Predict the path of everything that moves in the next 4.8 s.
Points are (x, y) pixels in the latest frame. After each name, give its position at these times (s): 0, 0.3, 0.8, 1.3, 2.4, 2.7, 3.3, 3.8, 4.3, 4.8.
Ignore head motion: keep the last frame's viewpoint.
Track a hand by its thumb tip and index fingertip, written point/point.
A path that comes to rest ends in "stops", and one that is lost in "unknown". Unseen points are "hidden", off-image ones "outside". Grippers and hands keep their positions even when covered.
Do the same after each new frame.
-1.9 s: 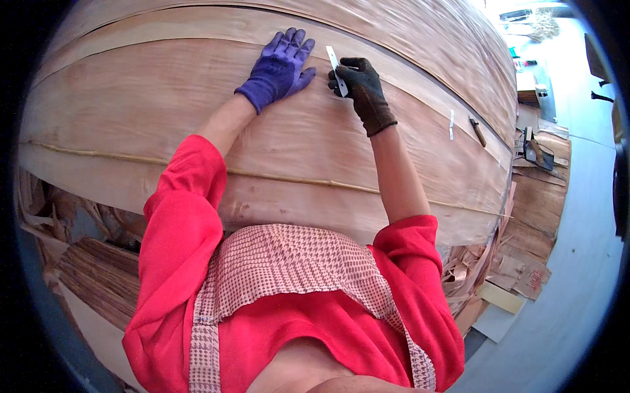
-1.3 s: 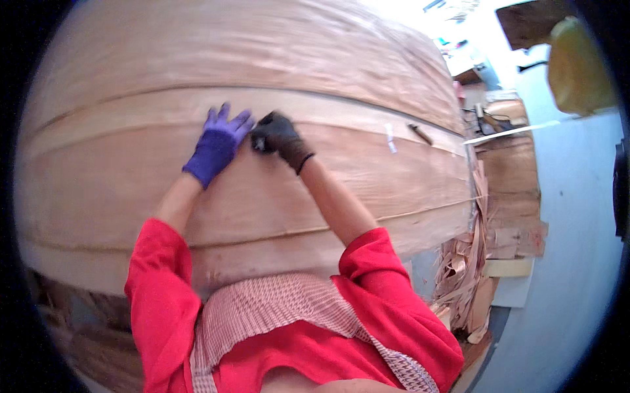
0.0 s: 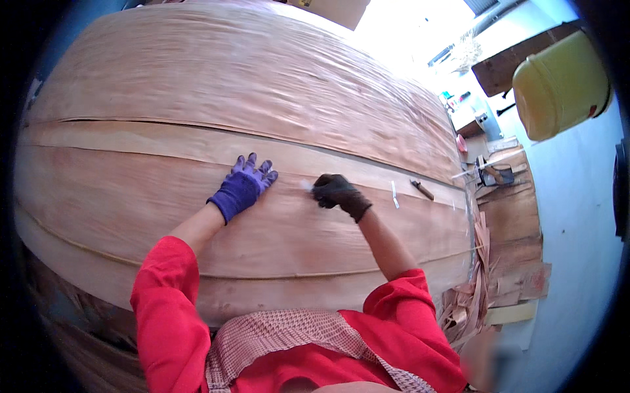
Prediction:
white perforated tape strip: (309, 187) (403, 178) (331, 184) (241, 215) (239, 216) (232, 214) (126, 214) (96, 170) (99, 150) (109, 156)
left hand: (263, 183)/(273, 173) (245, 188)/(254, 168) (187, 202)/(179, 177) (198, 200)/(190, 178) unknown
right hand: (314, 192)/(315, 191) (401, 182)/(402, 176) (326, 180)/(322, 183) (249, 215)/(250, 214) (257, 211)/(256, 211) (252, 210)/(253, 209) (180, 212)/(184, 209) (129, 175)/(140, 162) (122, 154)/(133, 150) (125, 157)/(135, 153)

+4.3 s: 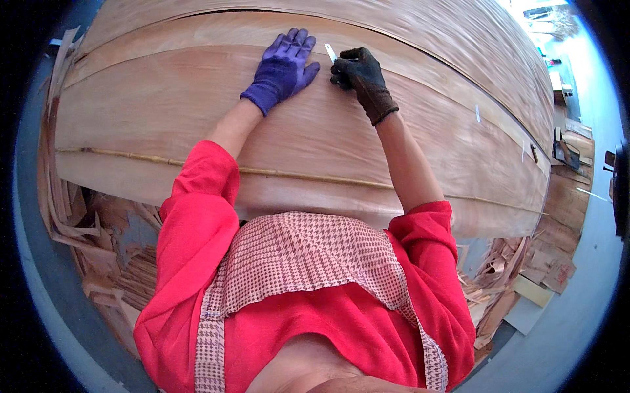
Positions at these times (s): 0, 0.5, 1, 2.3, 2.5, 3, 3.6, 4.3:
white perforated tape strip: (332, 54) (329, 61) (330, 56) (164, 45) (169, 46) hidden hidden (155, 54)
left hand: (315, 62)/(313, 37) (307, 65)/(326, 50) (313, 67)/(325, 52) (170, 47)/(164, 35) (166, 50)/(163, 37) (168, 48)/(164, 36) (171, 61)/(173, 48) (155, 190)/(149, 176)
right hand: (337, 59)/(342, 56) (326, 62)/(334, 58) (326, 68)/(337, 61) (179, 40)/(187, 44) (181, 42)/(188, 43) (179, 43)/(195, 34) (258, 95)/(273, 91) (258, 106)/(270, 86)

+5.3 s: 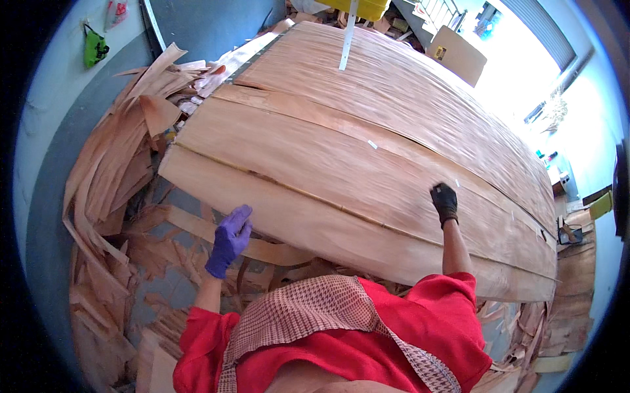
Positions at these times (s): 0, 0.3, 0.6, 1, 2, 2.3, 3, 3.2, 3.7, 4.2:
white perforated tape strip: (346, 47) (346, 47) (348, 47) (332, 45) (327, 146) (307, 133) (306, 142) (304, 137) (297, 139) (297, 145)
left hand: (249, 222)/(250, 210) (268, 152)/(273, 137) (299, 61)/(299, 50) (340, 30)/(342, 28) (264, 91)/(272, 82) (285, 134)/(287, 107) (299, 146)/(295, 122) (299, 145)/(296, 123) (293, 138)/(301, 125) (294, 145)/(306, 142)
right hand: (429, 190)/(433, 188) (371, 81)/(375, 73) (345, 44)/(345, 40) (341, 59)/(339, 60) (338, 152)/(334, 154) (321, 144)/(319, 146) (318, 148)/(321, 149) (314, 143)/(319, 144) (304, 140)/(306, 142) (303, 154)/(308, 158)

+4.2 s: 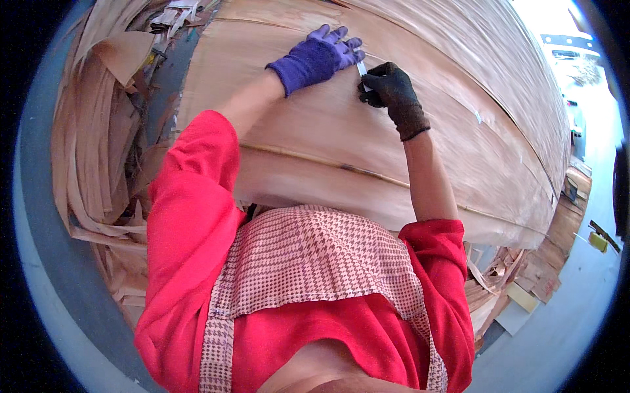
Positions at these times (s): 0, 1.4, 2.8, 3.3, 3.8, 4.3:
white perforated tape strip: (362, 72) (295, 24) hidden (208, 20) stops
left hand: (344, 58)/(360, 52) (235, 21)/(234, 20) (201, 34)/(207, 17) (188, 43)/(214, 32) (210, 122)/(217, 99) (334, 178)/(352, 161)
right hand: (362, 76)/(366, 78) (295, 25)/(298, 23) (223, 23)/(233, 21) (323, 70)/(337, 67) (452, 154)/(447, 156) (432, 233)/(429, 232)

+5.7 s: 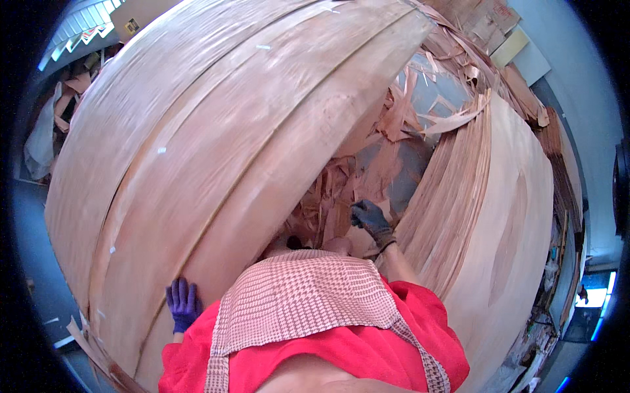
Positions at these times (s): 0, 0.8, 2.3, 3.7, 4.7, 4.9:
wooden-handled knife: (341, 0) (341, 0) (252, 280) outside (90, 348) (71, 328)
long thin bamboo stick: (271, 136) (271, 136) (240, 161) (101, 238) stops
left hand: (196, 298)/(191, 286) (267, 179)/(250, 167) (259, 274)/(246, 271) outside/(168, 390) (96, 351)/(96, 346) (77, 333)/(77, 327)
right hand: (354, 206)/(353, 207) (334, 7)/(335, 3) (228, 211)/(210, 205) (135, 308)/(130, 303) (119, 339)/(123, 337) (122, 349)/(124, 346)

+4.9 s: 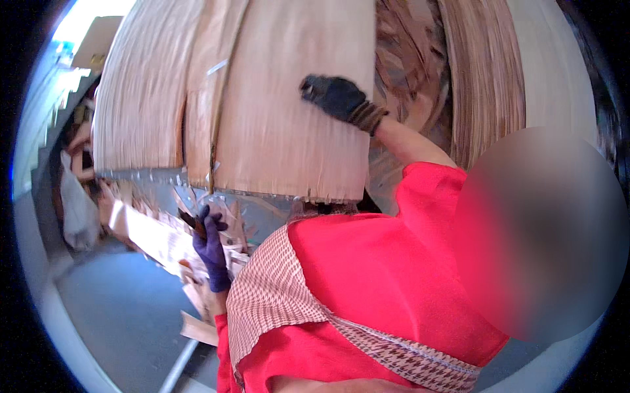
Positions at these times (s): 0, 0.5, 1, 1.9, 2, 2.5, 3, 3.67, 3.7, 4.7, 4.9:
wooden-handled knife: (193, 223) (312, 62) (310, 75) (280, 90) (277, 91) (261, 100) (300, 81) (237, 177) (241, 187) (245, 260) (236, 255)
long thin bamboo stick: (244, 15) (244, 15) (244, 15) (244, 15) (244, 15) (244, 15) (244, 15) (244, 15) (244, 15) (427, 3) (487, 33)
long pale veneer strip: (362, 189) (362, 189) (362, 189) (362, 189) (335, 147) (347, 161) (392, 183) (405, 345) (392, 357) hidden hidden
left hand: (209, 220)/(207, 208) (306, 75)/(310, 62) (310, 83)/(319, 70) (279, 90)/(278, 76) (277, 95)/(276, 80) (267, 105)/(269, 88) (286, 88)/(289, 75) (238, 187)/(238, 171) (239, 189)/(239, 172) (254, 269)/(257, 258) (243, 264)/(245, 255)
right hand: (318, 97)/(318, 87) (465, 202)/(464, 198) (385, 186)/(386, 184) (349, 152)/(356, 149) (349, 154)/(353, 151) (371, 176)/(375, 172) (410, 230)/(419, 230) (338, 321)/(340, 319) (338, 318)/(340, 317) (408, 197)/(415, 190) (455, 241)/(452, 242)

